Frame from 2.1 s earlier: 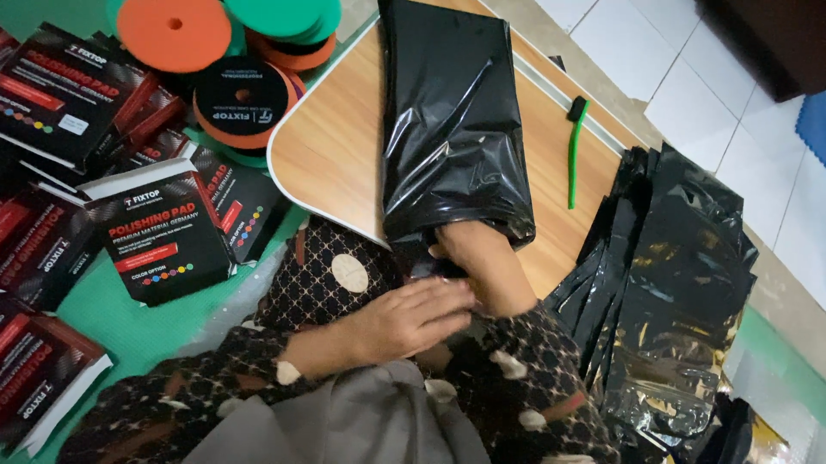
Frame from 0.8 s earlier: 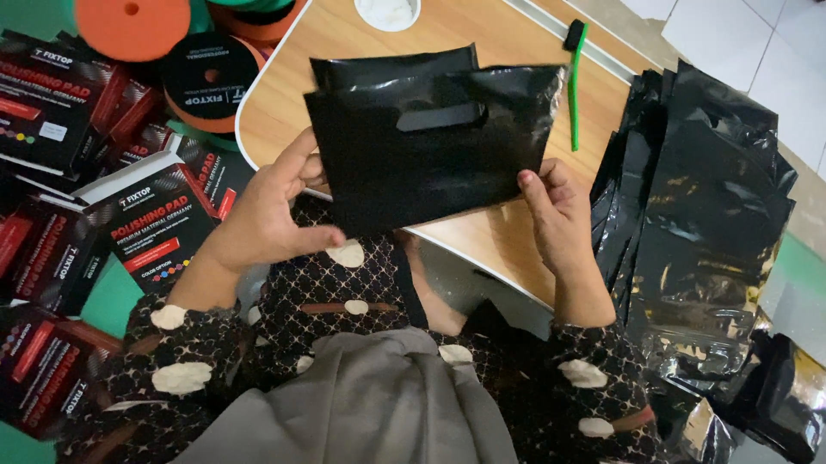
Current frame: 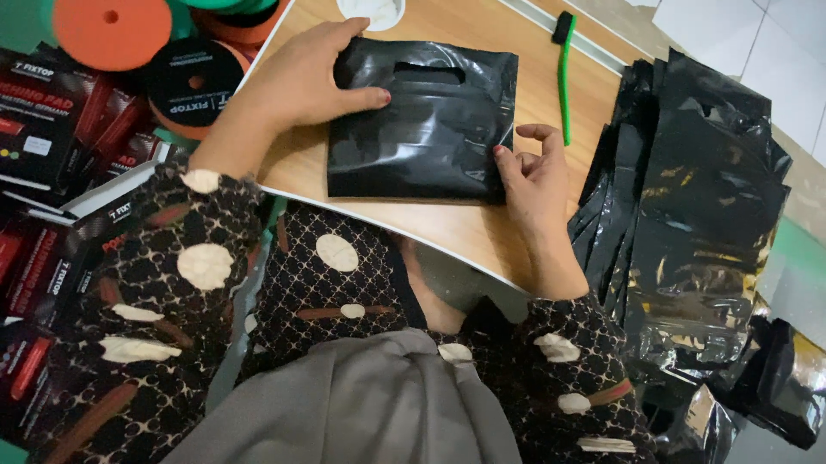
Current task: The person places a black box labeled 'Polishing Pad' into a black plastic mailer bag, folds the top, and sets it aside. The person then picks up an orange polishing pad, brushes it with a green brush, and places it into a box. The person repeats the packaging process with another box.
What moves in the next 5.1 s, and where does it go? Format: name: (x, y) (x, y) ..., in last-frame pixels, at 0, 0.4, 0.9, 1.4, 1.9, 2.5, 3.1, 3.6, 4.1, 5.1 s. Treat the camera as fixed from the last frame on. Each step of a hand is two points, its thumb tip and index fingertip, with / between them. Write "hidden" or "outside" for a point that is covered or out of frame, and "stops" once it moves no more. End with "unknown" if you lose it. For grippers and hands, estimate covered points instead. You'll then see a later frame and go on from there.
black plastic mailer bag: (421, 125) (424, 133) (532, 101) (808, 377) (567, 270) (480, 123) (550, 161) hidden hidden hidden
black polishing pad box: (21, 376) (21, 376) (21, 376) (21, 376) (21, 376) (21, 376) (21, 376) (21, 376) (21, 376) outside
left hand: (384, 99)/(360, 14) (385, 91)/(371, 38) (474, 101)/(481, 64) (715, 426)/(726, 432) (515, 338)/(524, 332) (429, 316)/(428, 314) (417, 345)/(424, 345) (342, 300)/(353, 293) (118, 263)/(85, 244) (27, 353)/(6, 371)
right hand: (502, 148)/(518, 138) (504, 149)/(520, 137) (610, 160)/(575, 135) outside/(816, 381) (600, 300)/(597, 276) (513, 141)/(543, 149) (575, 191)/(627, 203) (440, 322)/(439, 320) (188, 278)/(174, 271) (180, 287)/(176, 274)

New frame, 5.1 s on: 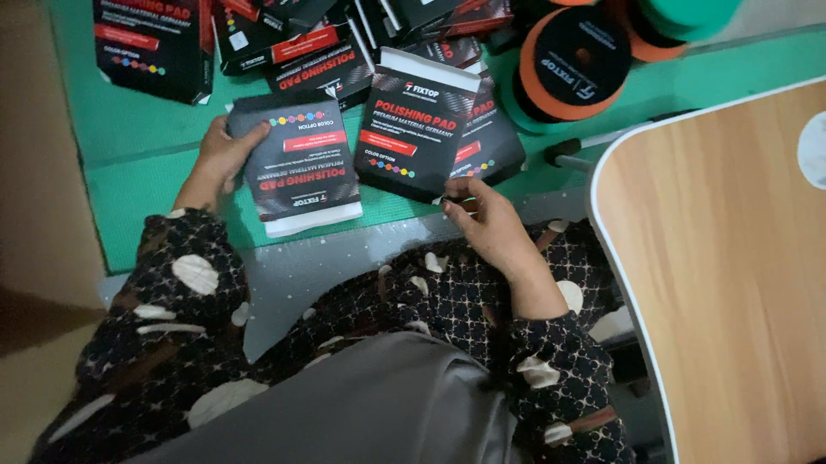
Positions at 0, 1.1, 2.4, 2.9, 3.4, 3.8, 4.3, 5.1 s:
black polishing pad box: (297, 161) outside outside outside outside outside outside outside
left hand: (273, 124)/(242, 118) outside outside outside outside outside outside outside
right hand: (447, 205)/(447, 188) outside outside outside outside outside outside outside

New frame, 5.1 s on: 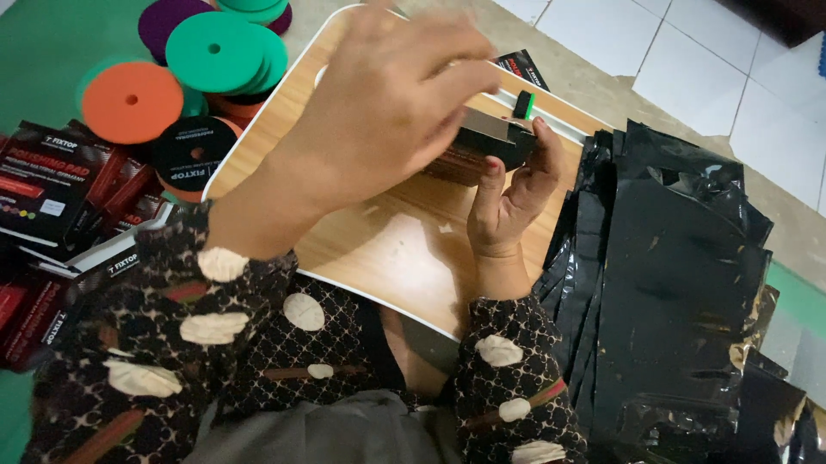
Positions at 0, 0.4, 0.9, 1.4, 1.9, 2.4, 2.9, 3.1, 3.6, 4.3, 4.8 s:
black polishing pad box: (480, 148) (461, 153) (456, 156) (450, 169) (451, 171) (452, 173) (455, 154) (447, 168) (445, 185) (451, 188) (459, 187)
left hand: (458, 89)/(483, 84) (486, 106)/(500, 114) (516, 126)/(519, 112) (522, 138)/(507, 113) (519, 130)/(511, 117) (512, 127)/(524, 122) (373, 56)/(369, 40) (361, 95)/(351, 79) (379, 133)/(383, 125) (384, 172)/(404, 167) (426, 192)/(421, 157)
right hand: (499, 164)/(542, 131) (510, 164)/(545, 136) (529, 174)/(534, 142) (542, 174)/(534, 138) (543, 166)/(533, 149) (549, 165)/(548, 154) (553, 148)/(572, 152) (555, 149)/(576, 154) (549, 140)/(568, 146) (543, 138)/(560, 145) (537, 140)/(558, 145)

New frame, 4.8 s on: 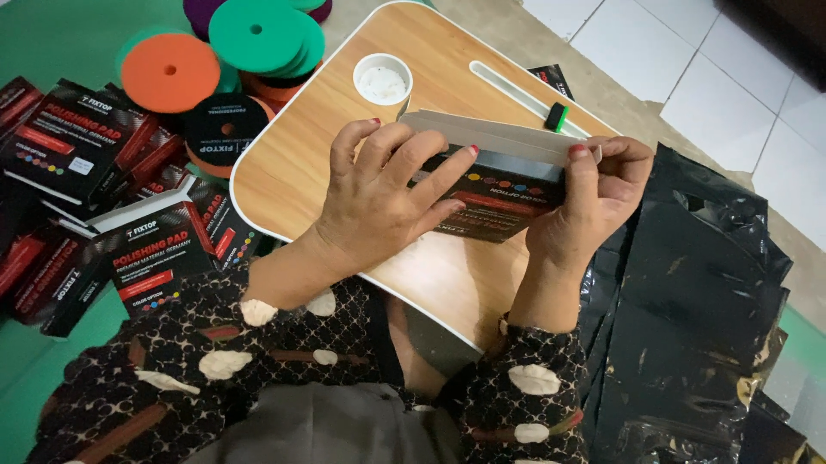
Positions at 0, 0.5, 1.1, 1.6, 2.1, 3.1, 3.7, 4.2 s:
black polishing pad box: (497, 187) (478, 171) (474, 168) (478, 183) (473, 180) (495, 158) (486, 152) (487, 169)
left hand: (462, 188)/(466, 152) (535, 196)/(552, 156) (529, 189)/(563, 144) (446, 149)/(418, 97) (448, 162)/(415, 111) (473, 138)/(449, 101) (453, 75)/(433, 72) (457, 119)/(484, 101)
right hand: (582, 148)/(601, 155) (593, 160)/(598, 152) (570, 149)/(579, 165) (562, 150)/(563, 145) (556, 122)/(559, 145) (580, 110)/(580, 143) (576, 135)/(565, 129) (566, 153)/(564, 147)

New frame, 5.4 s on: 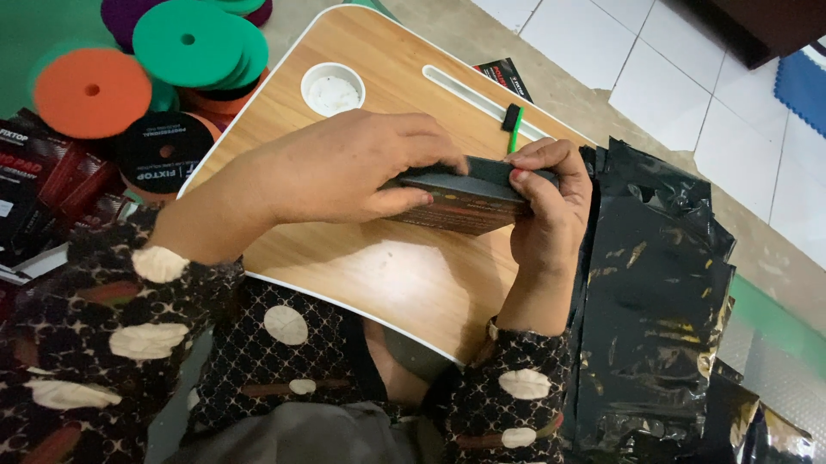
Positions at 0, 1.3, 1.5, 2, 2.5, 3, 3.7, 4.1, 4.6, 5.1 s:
black polishing pad box: (458, 197) (394, 300) (377, 302) (392, 212) (399, 173) (400, 188) (408, 214) stops
orange polishing pad with black backing: (167, 152) (167, 152) (167, 152) (167, 152) (167, 152) (167, 152) (180, 154) (128, 132) (384, 97) (402, 117)
left hand: (423, 202)/(459, 167) (322, 347)/(335, 324) (306, 356)/(291, 296) (322, 249)/(269, 161) (345, 248)/(327, 186) (298, 214)/(273, 161) (164, 179)/(108, 155) (103, 153)/(41, 124) (333, 112)/(302, 49) (354, 134)/(349, 75)
right hand: (517, 177)/(523, 171) (417, 375)/(432, 349) (424, 388)/(452, 350) (415, 283)/(438, 251) (446, 210)/(465, 193) (400, 212)/(404, 195) (490, 181)/(490, 171) (155, 189)/(123, 148) (388, 125)/(430, 81) (512, 194)/(512, 188)

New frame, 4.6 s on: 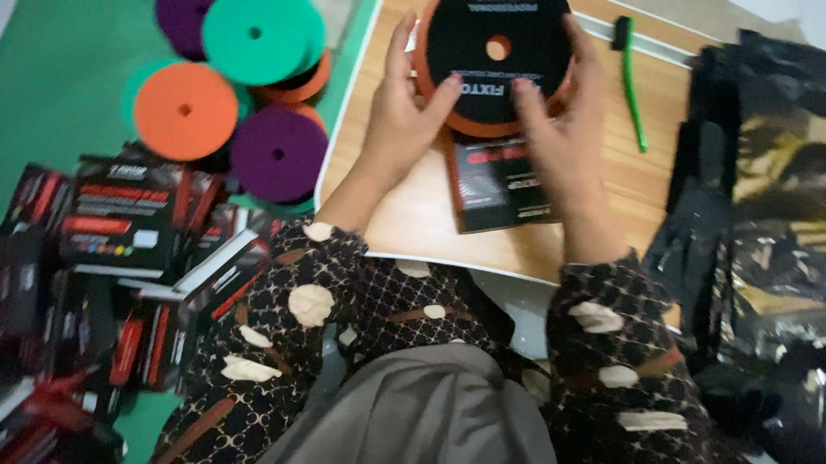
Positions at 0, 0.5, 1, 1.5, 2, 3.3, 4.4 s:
orange polishing pad with black backing: (497, 52) (522, 69) (518, 78) (581, 78) (608, 60) outside (621, 56)
green brush: (630, 82) (616, 70) (623, 60) (637, 48) (614, 59) (584, 90) (642, 59)
left hand: (449, 82)/(406, 22) (482, 102)/(470, 39) (481, 106)/(470, 42) (555, 81)/(548, 8) (586, 61)/(585, 8) (586, 21)/outside (599, 40)/outside
right hand: (517, 83)/(566, 22) (628, 121)/(626, 114) (637, 126)/(644, 100) (665, 101)/(663, 79) (665, 106)/(670, 80) (655, 130)/(653, 101) (654, 124)/(704, 60)

